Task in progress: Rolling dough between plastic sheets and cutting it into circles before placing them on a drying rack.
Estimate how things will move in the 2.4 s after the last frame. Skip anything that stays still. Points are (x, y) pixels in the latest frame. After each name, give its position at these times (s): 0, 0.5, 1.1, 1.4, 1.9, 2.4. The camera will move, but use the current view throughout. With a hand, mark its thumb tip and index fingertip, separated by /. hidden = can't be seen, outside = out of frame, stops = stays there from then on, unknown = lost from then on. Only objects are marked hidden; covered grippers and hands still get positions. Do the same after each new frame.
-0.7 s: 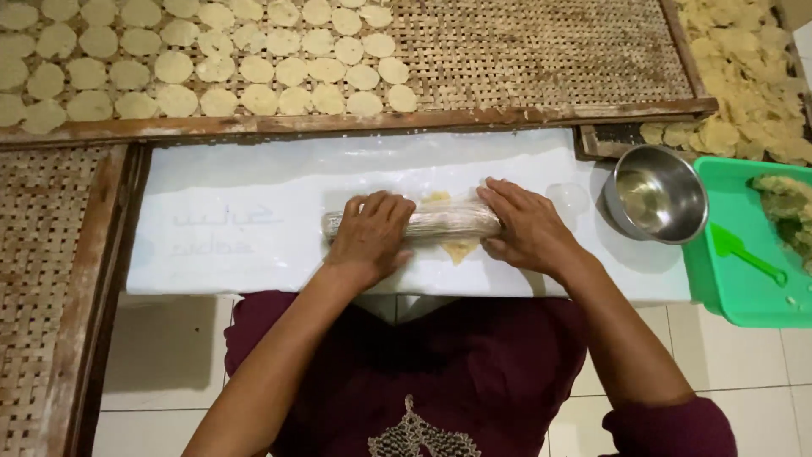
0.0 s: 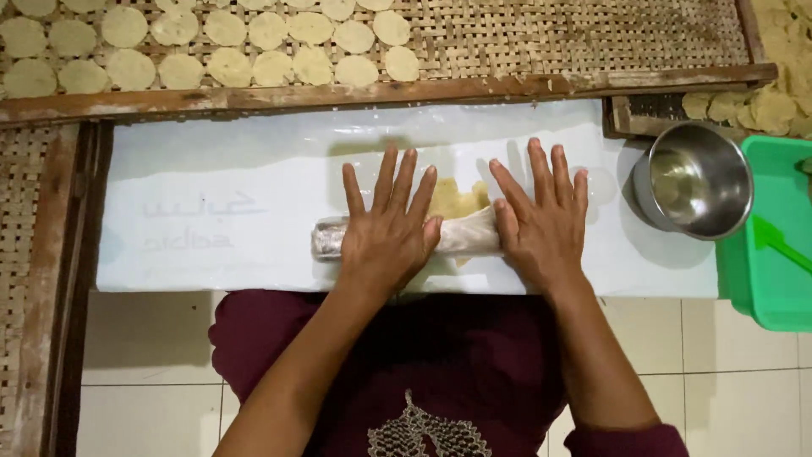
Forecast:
plastic-wrapped rolling pin: (424, 235) (427, 240) (433, 227) (437, 201) (437, 217) (431, 224)
left hand: (436, 217)/(430, 168) (455, 230)/(421, 225) (438, 191)/(455, 143) (422, 136)/(456, 82) (441, 175)/(446, 112) (439, 194)/(445, 129)
right hand: (499, 201)/(494, 162) (506, 226)/(505, 202) (515, 198)/(509, 159) (509, 142)/(517, 106) (502, 163)/(508, 121) (503, 179)/(509, 134)

